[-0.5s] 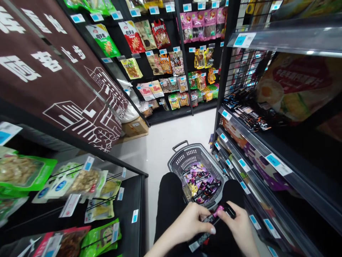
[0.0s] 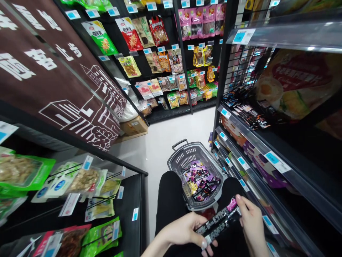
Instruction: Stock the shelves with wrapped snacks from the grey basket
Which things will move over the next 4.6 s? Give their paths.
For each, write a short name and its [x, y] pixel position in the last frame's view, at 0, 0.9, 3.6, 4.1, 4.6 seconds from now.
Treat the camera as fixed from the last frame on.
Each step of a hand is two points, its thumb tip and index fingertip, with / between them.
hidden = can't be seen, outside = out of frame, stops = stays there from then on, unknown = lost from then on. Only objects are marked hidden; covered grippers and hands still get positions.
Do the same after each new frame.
black and pink snack stick packet: [220, 223] [216, 216] hidden hidden hidden
black and orange snack stick packet: hidden hidden [250, 148] [215, 198] [209, 222]
left hand: [210, 250]/[215, 244] [208, 236]/[209, 233] [182, 181]/[185, 167] [203, 198]/[202, 192] [217, 226]/[212, 225]
right hand: [236, 196]/[238, 210] [227, 201]/[226, 204] [279, 150]/[269, 149] [230, 192]/[230, 197] [215, 206]/[218, 201]

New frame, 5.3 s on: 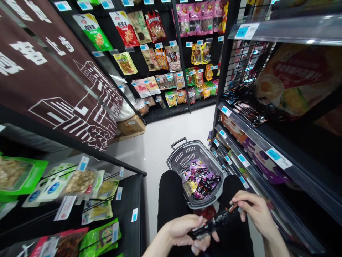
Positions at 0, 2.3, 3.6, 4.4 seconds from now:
black and orange snack stick packet: hidden [234, 147] [212, 220] [216, 204]
left hand: [204, 222]/[216, 239] [193, 187]/[190, 167] [194, 240]/[214, 244] [210, 224]/[204, 219]
right hand: [237, 201]/[232, 202] [266, 138]/[260, 143] [222, 188]/[216, 192] [226, 189]/[223, 181]

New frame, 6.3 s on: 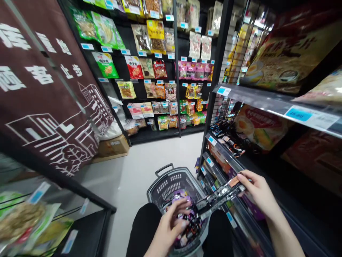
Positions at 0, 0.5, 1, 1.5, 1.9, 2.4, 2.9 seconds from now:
black and orange snack stick packet: [220, 198] [211, 224] outside outside outside outside outside
left hand: [185, 222]/[187, 202] [199, 241]/[202, 221] outside/[198, 256] outside outside outside outside
right hand: [237, 175]/[235, 180] [219, 212]/[219, 203] [216, 240]/[217, 240] [216, 253]/[216, 250] outside/[209, 256] outside outside

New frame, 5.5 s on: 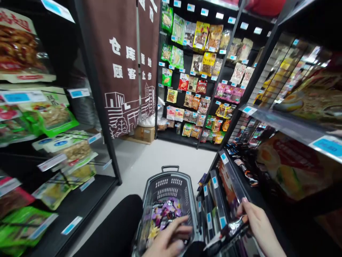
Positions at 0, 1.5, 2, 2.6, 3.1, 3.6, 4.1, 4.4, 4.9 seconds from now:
black and orange snack stick packet: [228, 236] outside outside outside outside outside outside [212, 243] [206, 244]
left hand: [180, 250]/[186, 225] outside outside outside outside outside outside [177, 248]/[183, 239] [174, 239]/outside
right hand: [246, 199]/[242, 214] outside outside outside outside outside [237, 236]/[236, 244] [241, 230]/[231, 224] [230, 233]/[246, 249]

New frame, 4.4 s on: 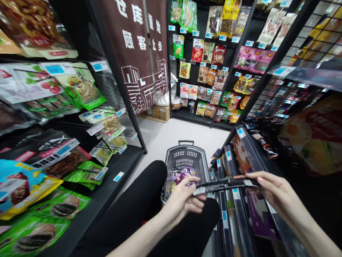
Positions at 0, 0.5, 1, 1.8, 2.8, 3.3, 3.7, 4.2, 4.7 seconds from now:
black and orange snack stick packet: [226, 186] [220, 187] [218, 181] [214, 184] hidden hidden hidden hidden hidden
black and orange snack stick packet: hidden hidden hidden hidden hidden [263, 150] [264, 150] [178, 181] [180, 189]
left hand: [196, 185]/[200, 182] [193, 180]/[186, 191] [190, 176]/[194, 186] [188, 183]/[190, 171] unknown
right hand: [256, 179]/[245, 175] [244, 181]/[258, 194] [248, 180]/[243, 182] [243, 191]/[241, 192] [268, 164]/[267, 155] [266, 151]/[272, 156] [276, 153]/[276, 152] [190, 197]/[191, 191] [190, 198]/[192, 198]

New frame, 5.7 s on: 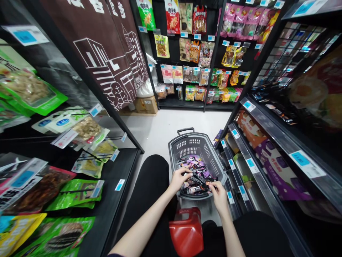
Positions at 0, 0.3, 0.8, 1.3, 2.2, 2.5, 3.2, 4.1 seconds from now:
black and orange snack stick packet: [200, 181] [202, 181] [205, 186] [197, 202] [208, 196] [208, 193] [206, 195] [209, 193]
left hand: [193, 174]/[192, 173] [194, 176]/[193, 178] [196, 187]/[198, 183] [207, 197]/[203, 201] [202, 194]/[205, 207] [203, 203]/[201, 199] [201, 205]/[199, 202] [199, 199]/[200, 191]
right hand: [210, 185]/[209, 186] [215, 182]/[212, 183] [217, 184]/[221, 178] [206, 187]/[207, 188] [227, 184]/[223, 188] [219, 186]/[220, 178] [219, 185]/[221, 180] [222, 186]/[222, 181]

